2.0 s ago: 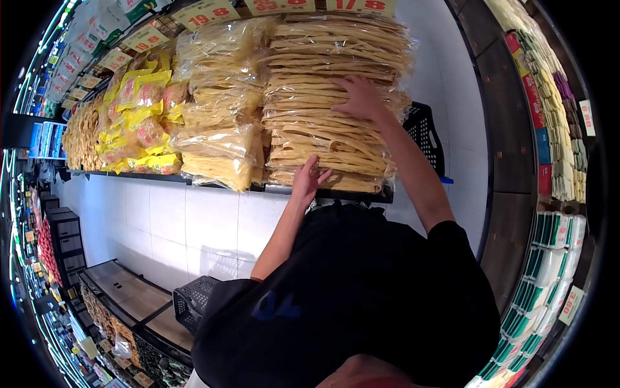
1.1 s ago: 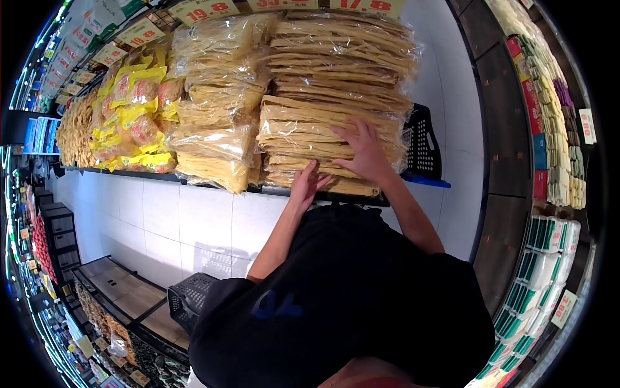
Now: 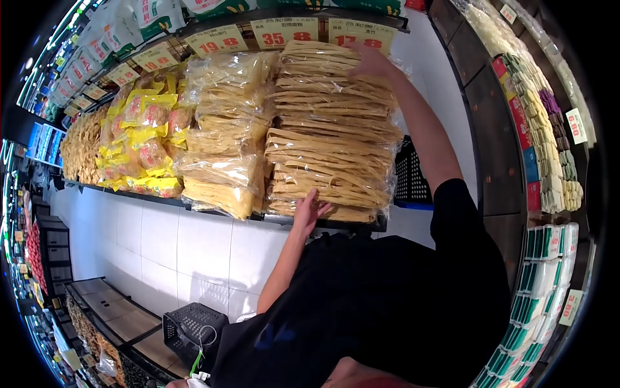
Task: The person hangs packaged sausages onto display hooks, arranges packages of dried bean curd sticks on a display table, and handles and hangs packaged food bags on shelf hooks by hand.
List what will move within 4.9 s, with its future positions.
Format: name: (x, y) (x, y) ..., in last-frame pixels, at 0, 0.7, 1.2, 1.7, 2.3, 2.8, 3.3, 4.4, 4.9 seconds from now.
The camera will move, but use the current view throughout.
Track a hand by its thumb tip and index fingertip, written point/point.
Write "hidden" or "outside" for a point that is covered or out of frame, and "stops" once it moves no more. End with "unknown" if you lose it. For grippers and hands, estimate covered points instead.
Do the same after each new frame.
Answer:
clear pack of dried bean curd sticks: (332, 148) (332, 148) (332, 148) (329, 145) (329, 111) (325, 120) (327, 152) (316, 150) (317, 151)
left hand: (314, 190)/(317, 193) (315, 190)/(318, 194) (315, 191)/(319, 192) (316, 188)/(320, 189) (319, 171)/(318, 172) (309, 171)/(309, 171) (307, 177)/(311, 181) (302, 193)/(306, 194) (296, 193)/(300, 195)
right hand: (348, 74)/(344, 44) (353, 81)/(344, 49) (328, 161)/(318, 136) (331, 159)/(328, 138) (353, 140)/(353, 115) (351, 141)/(350, 114) (332, 169)/(328, 147) (335, 163)/(330, 138) (342, 162)/(339, 139)

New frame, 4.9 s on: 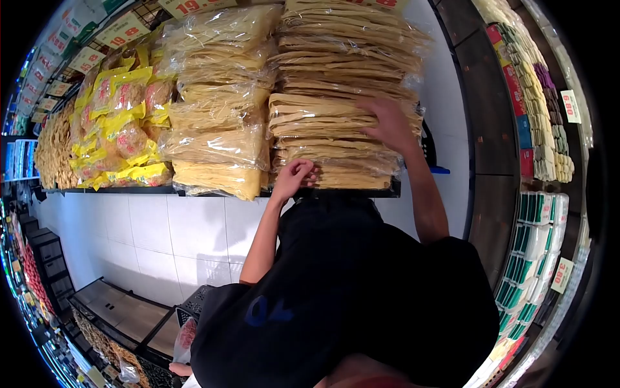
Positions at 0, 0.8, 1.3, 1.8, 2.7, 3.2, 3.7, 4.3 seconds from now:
clear pack of dried bean curd sticks: (345, 73) (345, 73) (345, 73) (345, 73) (348, 47) (342, 103) (338, 86) (342, 85)
left hand: (310, 164)/(313, 166) (328, 154)/(332, 155) (322, 150)/(325, 150) (321, 148)/(325, 150) (322, 157)/(325, 157) (322, 159)/(325, 161) (330, 156)/(331, 156) (312, 133)/(320, 139)
right hand: (363, 129)/(360, 104) (370, 133)/(362, 112) (367, 127)/(358, 102) (367, 97)/(364, 70) (391, 80)/(397, 45) (388, 125)/(390, 91) (361, 102)/(357, 72) (366, 103)/(365, 76)

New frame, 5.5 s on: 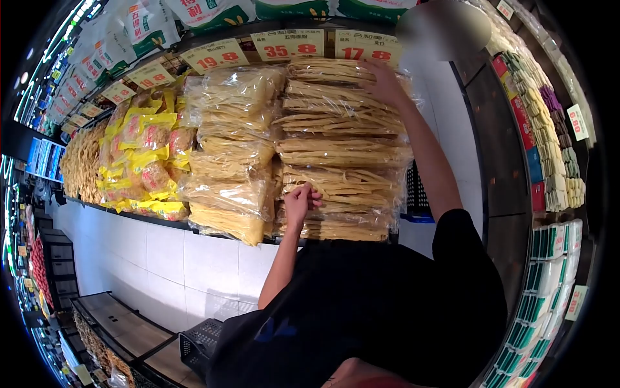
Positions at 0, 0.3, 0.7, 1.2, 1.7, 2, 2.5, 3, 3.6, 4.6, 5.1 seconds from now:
clear pack of dried bean curd sticks: (343, 152) (343, 152) (343, 155) (347, 87) stops
clear pack of dried bean curd sticks: (342, 183) (342, 183) (342, 183) (342, 183) (342, 183) (342, 183) (338, 180) (341, 161) stops
left hand: (307, 185)/(315, 192) (308, 185)/(315, 193) (307, 185)/(314, 193) (309, 186)/(315, 192) (309, 186)/(315, 192) (310, 188)/(316, 193) (312, 205)/(317, 209) stops
right hand: (363, 84)/(362, 66) (346, 157)/(339, 131) (350, 167)/(340, 142) (365, 96)/(357, 75) (352, 114)/(349, 93) (349, 144)/(344, 126) (343, 198)/(334, 176) (344, 177)/(337, 161) (343, 186)/(338, 172) (340, 76)/(343, 69) (341, 73)/(346, 70)

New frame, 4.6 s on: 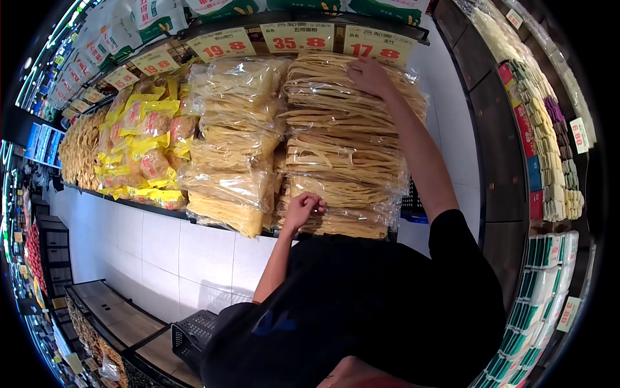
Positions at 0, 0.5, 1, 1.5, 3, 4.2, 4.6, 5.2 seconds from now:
left hand: (316, 198)/(319, 200) (316, 200)/(320, 200) (317, 208)/(321, 209) (335, 229)/(340, 233) (492, 210)/(490, 214) (469, 107)/(467, 106) (439, 66)/(437, 62) (407, 28)/(403, 25)
right hand: (347, 71)/(351, 64) (349, 68)/(354, 66) (352, 79)/(355, 70) (368, 216)/(363, 213) (496, 211)/(492, 207) (468, 86)/(464, 87) (450, 61)/(446, 63) (411, 23)/(409, 25)

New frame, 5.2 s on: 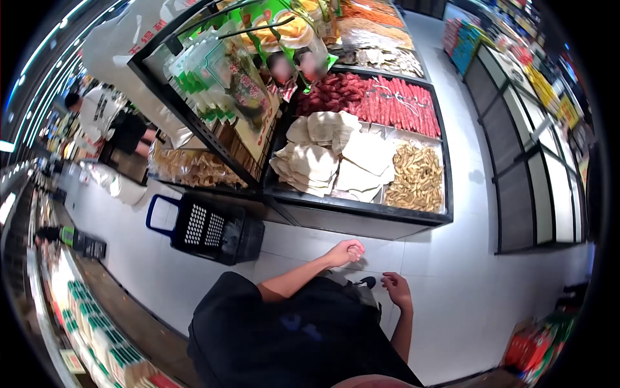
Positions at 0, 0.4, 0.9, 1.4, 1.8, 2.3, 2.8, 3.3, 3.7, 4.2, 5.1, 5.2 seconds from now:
clear bag of pickled greens: (247, 85) (247, 85) (247, 85) (247, 85) (247, 85) (253, 89) (274, 74) (344, 66) (325, 172) (322, 233) (330, 236) (326, 232)
green and white food bag: (215, 73) (215, 73) (215, 73) (215, 73) (215, 73) (215, 73) (215, 73) (215, 73) (215, 73) (215, 73) (339, 58) (354, 83)
left hand: (357, 260)/(362, 253) (379, 255)/(380, 245) (351, 240)/(344, 228) (352, 253)/(341, 249) (355, 263)/(342, 259) (346, 263)/(335, 261) (353, 253)/(344, 250) (343, 240)/(336, 238) (344, 213)/(329, 200) (331, 241)/(316, 236) (350, 245)/(330, 238) (345, 244)/(327, 236)
right hand: (385, 279)/(384, 276) (417, 220)/(413, 218) (352, 214)/(347, 214) (318, 185)/(310, 186) (281, 122)/(264, 124) (286, 114)/(272, 118) (322, 89)/(281, 94) (401, 102)/(351, 85) (365, 180)/(344, 176) (345, 189)/(331, 184) (375, 92)/(344, 81) (388, 120)/(358, 110)

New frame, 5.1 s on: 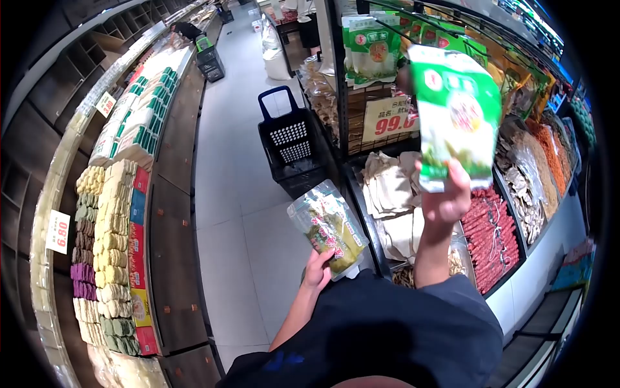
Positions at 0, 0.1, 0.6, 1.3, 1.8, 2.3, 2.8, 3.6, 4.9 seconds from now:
clear bag of pickled greens: (328, 228) (329, 222) (317, 184) (303, 195) (300, 197) (310, 185) (299, 194) (297, 203) (294, 205)
green and white food bag: (455, 118) (447, 148) (339, 210) (322, 223) (325, 226) (326, 210) (316, 210) (313, 221) hidden
green and white food bag: (373, 52) (373, 52) (373, 52) (373, 52) (427, 90) (350, 211) (328, 218) (325, 230) (312, 225)
green and white food bag: hidden hidden hidden hidden (368, 46) (368, 46) (368, 46) (388, 63) (334, 232)
left hand: (331, 252)/(330, 233) (328, 245)/(330, 229) (338, 228)/(334, 214) (325, 237)/(320, 223) (326, 241)/(321, 226) (329, 229)/(331, 216) (322, 236)/(319, 223) (318, 247)/(314, 232) (320, 251)/(315, 234)
right hand: (454, 172)/(443, 140) (441, 203)/(431, 170) (348, 233)/(345, 232) (379, 89)/(370, 90) (440, 127)/(434, 104) (358, 226)/(356, 217) (356, 231)/(359, 236) (403, 91)/(396, 76) (349, 240)/(349, 241)

